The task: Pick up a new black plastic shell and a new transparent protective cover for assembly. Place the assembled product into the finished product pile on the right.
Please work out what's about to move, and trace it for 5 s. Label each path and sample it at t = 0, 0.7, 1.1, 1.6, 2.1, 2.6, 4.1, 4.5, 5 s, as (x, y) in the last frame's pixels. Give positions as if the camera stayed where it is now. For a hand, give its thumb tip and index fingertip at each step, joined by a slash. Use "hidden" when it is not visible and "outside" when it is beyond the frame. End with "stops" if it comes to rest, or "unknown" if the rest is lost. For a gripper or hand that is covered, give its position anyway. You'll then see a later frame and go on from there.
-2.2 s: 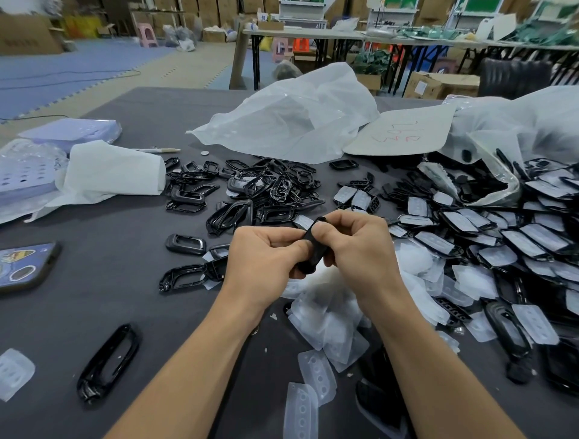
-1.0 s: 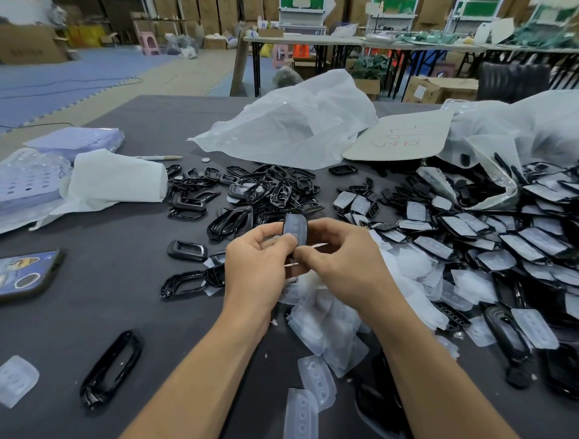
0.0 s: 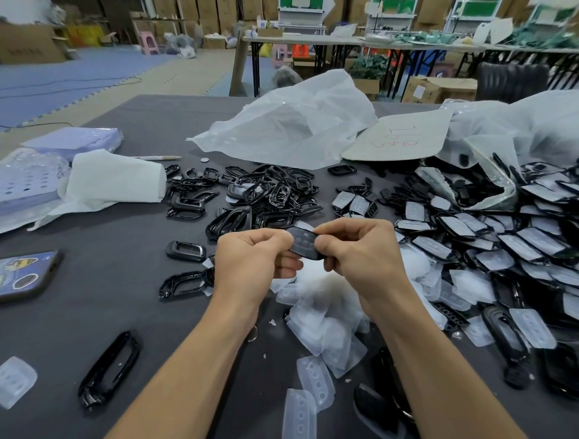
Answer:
black key fob shell: (305, 243) (372, 228) (410, 220) stops
transparent protective cover: (304, 242) (372, 225) (411, 216) stops
black key fob shell: hidden (242, 221) (242, 221) (238, 225) (305, 240) (290, 234) (292, 230) (286, 234) (285, 221)
left hand: (286, 238)/(299, 242) (285, 228)/(296, 234) (246, 245)/(240, 213) (242, 226)/(229, 190) (295, 236)/(296, 224) (286, 242)/(288, 228) (282, 229)/(284, 216) (275, 229)/(282, 214) (282, 232)/(277, 210)
right hand: (316, 244)/(311, 238) (386, 225)/(410, 203) (333, 237)/(337, 226) (346, 240)/(335, 247) (386, 202)/(376, 194) (377, 205)/(374, 200) (321, 224)/(321, 229) (318, 224)/(315, 218) (316, 225)/(312, 218)

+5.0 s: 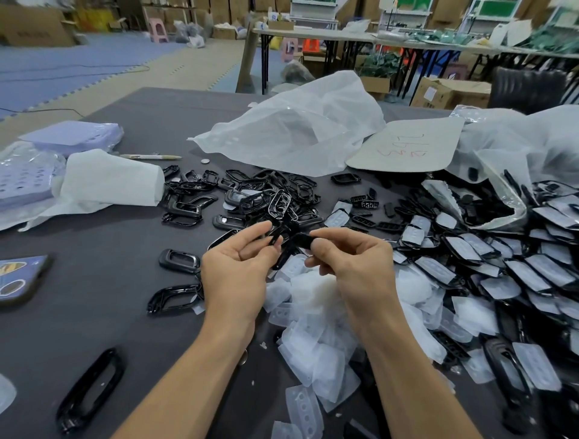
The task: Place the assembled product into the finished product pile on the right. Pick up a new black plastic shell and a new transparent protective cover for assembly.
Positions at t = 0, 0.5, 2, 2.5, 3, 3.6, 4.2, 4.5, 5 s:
black key fob shell: (280, 237) (295, 247) (306, 246) (302, 248) (294, 253) (273, 241) (276, 244) (275, 242) (277, 247)
small black button insert: (303, 240) (305, 241) (305, 247) (303, 249) (296, 253) (276, 241) (278, 244) (277, 242) (279, 247)
transparent protective cover: hidden hidden hidden hidden hidden hidden hidden (321, 236) (303, 241)
left hand: (276, 248)/(271, 225) (280, 248)/(293, 230) (296, 255)/(298, 237) (296, 254)/(304, 250) (289, 250)/(298, 239) (264, 243)/(263, 238) (262, 241)/(263, 238) (262, 238)/(264, 238) (265, 241)/(270, 243)
right hand: (311, 244)/(307, 237) (310, 243)/(312, 236) (313, 244)/(314, 237) (312, 249)/(313, 243) (304, 257)/(302, 256) (329, 254)/(331, 251) (300, 273)/(308, 279) (331, 228)/(326, 244) (306, 248)/(309, 247)

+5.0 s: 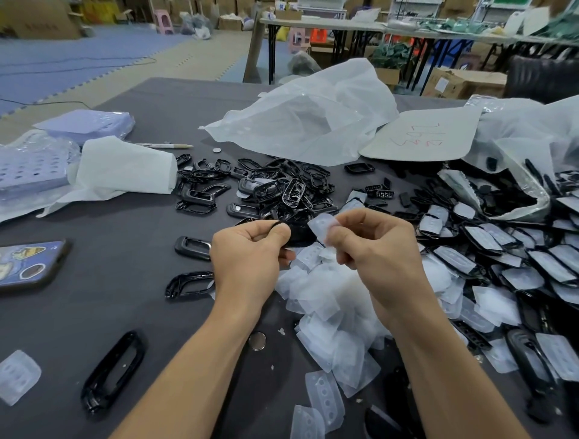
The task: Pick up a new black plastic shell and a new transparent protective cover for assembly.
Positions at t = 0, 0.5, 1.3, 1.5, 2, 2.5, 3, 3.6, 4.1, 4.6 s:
black key fob shell: (294, 234) (306, 240) (306, 243) (307, 244) (309, 244) (296, 239) (303, 242) (305, 247) (304, 228) (305, 229)
small black button insert: (297, 234) (308, 241) (310, 243) (311, 244) (312, 245) (308, 244) (305, 243) hidden hidden hidden
transparent protective cover: (323, 227) (324, 230) (331, 243) (331, 241) (345, 239) (305, 237) (318, 237) (307, 247) (302, 228) (305, 228)
left hand: (282, 228)/(287, 230) (298, 232)/(304, 231) (298, 234)/(309, 229) (302, 234)/(314, 226) (301, 235)/(312, 231) (289, 229)/(298, 232) (293, 236)/(297, 234) (301, 230)/(317, 241) (294, 235)/(305, 228) (297, 233)/(307, 226)
right hand: (326, 235)/(330, 232) (326, 212)/(329, 226) (331, 246)/(314, 231) (328, 236)/(319, 229) (328, 230)/(324, 223) (308, 239)/(304, 222) (325, 232)/(320, 227) (316, 250)/(311, 232) (355, 217)/(353, 209) (315, 231)/(323, 219)

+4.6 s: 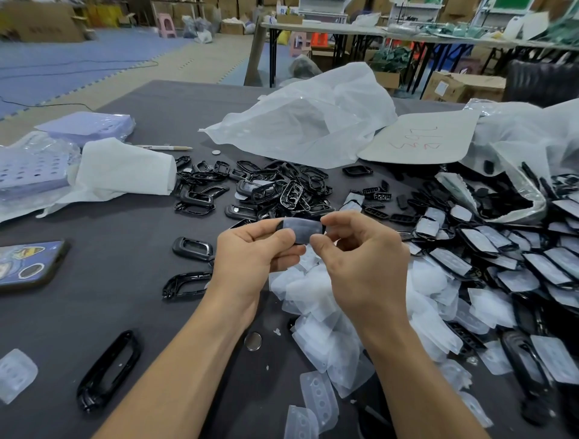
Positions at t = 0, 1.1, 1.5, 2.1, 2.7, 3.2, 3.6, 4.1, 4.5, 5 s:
black key fob shell: (301, 231) (301, 248) (298, 242) (296, 252) (308, 256) (317, 245) (317, 234) (318, 236) stops
transparent protective cover: (301, 230) (318, 252) (316, 247) (309, 262) (305, 250) (315, 245) (313, 232) (313, 235) (308, 236) (309, 238)
left hand: (294, 235)/(303, 228) (303, 245)/(313, 237) (287, 222)/(319, 246) (287, 229)/(316, 253) (306, 280)/(332, 254) (307, 249)/(309, 225) (304, 248)/(303, 216) (300, 236)/(302, 220) (291, 241)/(293, 226) (291, 240)/(301, 229)
right hand: (311, 232)/(319, 221) (313, 252)/(311, 234) (315, 238)/(314, 233) (309, 250)/(302, 253) (308, 242)/(314, 242) (320, 232)/(322, 234) (324, 234)/(323, 230) (317, 241)/(320, 232) (319, 246)/(316, 230) (320, 241)/(315, 232)

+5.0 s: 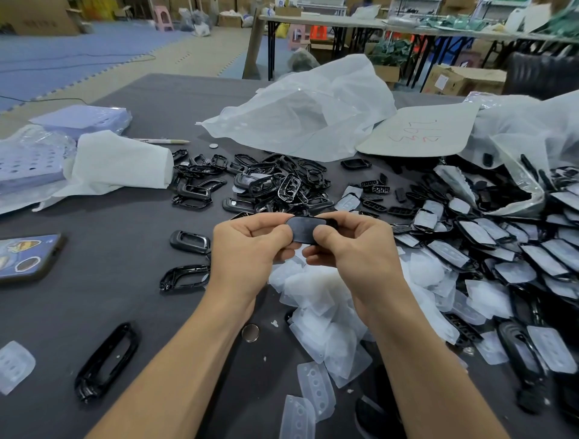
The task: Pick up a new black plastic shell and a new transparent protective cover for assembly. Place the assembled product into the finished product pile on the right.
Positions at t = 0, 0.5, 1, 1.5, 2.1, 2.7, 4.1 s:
black key fob shell: (311, 230) (311, 234) (306, 238) (317, 230) (305, 237) hidden (447, 214)
transparent protective cover: (306, 230) (306, 234) (306, 238) (313, 230) (303, 237) hidden (448, 211)
black key fob shell: hidden hidden hidden hidden hidden (264, 224) (300, 233)
left hand: (288, 232)/(298, 221) (297, 230)/(300, 219) (290, 228)/(296, 226) (289, 233)/(296, 228) (281, 242)/(286, 235) (257, 237)/(259, 212) (287, 226)/(298, 242)
right hand: (317, 233)/(312, 224) (313, 225)/(311, 231) (322, 228)/(306, 229) (322, 239)/(313, 220) (304, 252)/(293, 217) (418, 222)/(408, 185) (325, 214)/(318, 206)

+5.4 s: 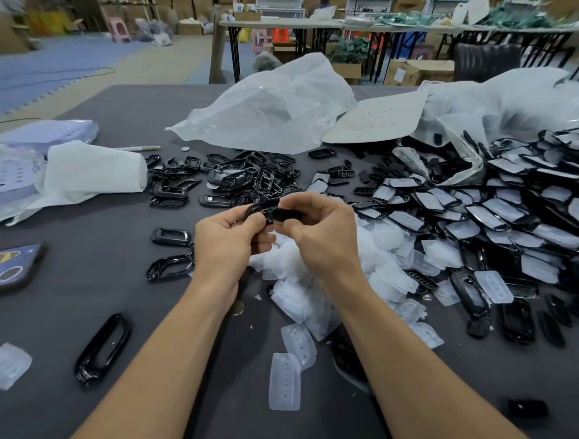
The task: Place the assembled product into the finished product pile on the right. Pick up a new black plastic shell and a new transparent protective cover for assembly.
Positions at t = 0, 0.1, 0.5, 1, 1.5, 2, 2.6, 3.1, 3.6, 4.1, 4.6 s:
black key fob shell: (264, 211) (267, 212) (272, 206) (272, 200) (283, 198) (284, 215) (284, 222) (283, 223) (280, 213) stops
small black button insert: (287, 215) (287, 211) (285, 205) (285, 206) (289, 205) (315, 199) (290, 226) (287, 227) (281, 216) stops
left hand: (260, 218)/(266, 217) (260, 218)/(268, 214) (265, 230)/(285, 212) (264, 214)/(265, 201) (272, 214)/(268, 204) (264, 218)/(268, 210) (273, 220)/(282, 222) (272, 220)/(287, 222) (269, 218)/(275, 216) (278, 222)/(280, 212) (276, 220)/(280, 217)
right hand: (292, 227)/(281, 207) (286, 224)/(281, 205) (297, 208)/(291, 202) (297, 203)/(295, 201) (300, 203)/(303, 199) (316, 194)/(309, 179) (296, 217)/(282, 212) (291, 218)/(280, 214) (287, 213)/(288, 199) (300, 219)/(293, 210) (293, 217)/(289, 220)

